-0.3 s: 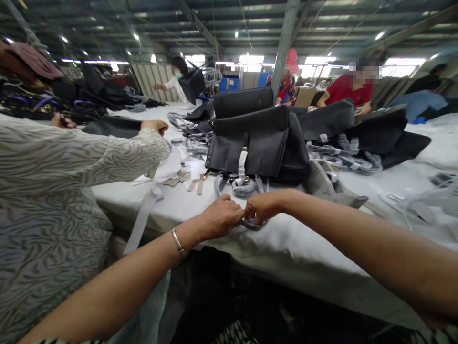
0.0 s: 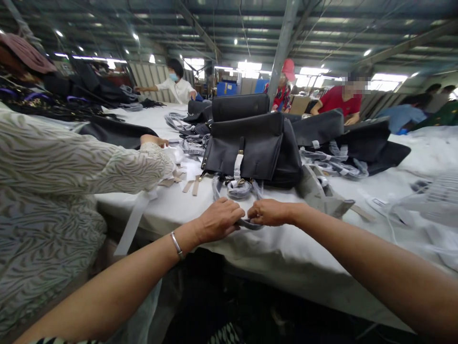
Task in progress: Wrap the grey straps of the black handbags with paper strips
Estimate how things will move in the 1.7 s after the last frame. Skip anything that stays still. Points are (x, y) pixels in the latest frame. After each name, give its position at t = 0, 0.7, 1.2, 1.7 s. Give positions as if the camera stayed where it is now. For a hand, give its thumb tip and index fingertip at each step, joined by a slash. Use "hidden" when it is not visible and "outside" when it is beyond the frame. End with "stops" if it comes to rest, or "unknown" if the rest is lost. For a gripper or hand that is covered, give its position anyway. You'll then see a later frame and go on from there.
left hand: (238, 225)/(238, 219) (229, 223)/(229, 222) (238, 225)/(230, 220) (225, 218)/(221, 218)
right hand: (252, 222)/(255, 225) (250, 228)/(254, 228) (253, 234)/(257, 227) (259, 226)/(262, 229)

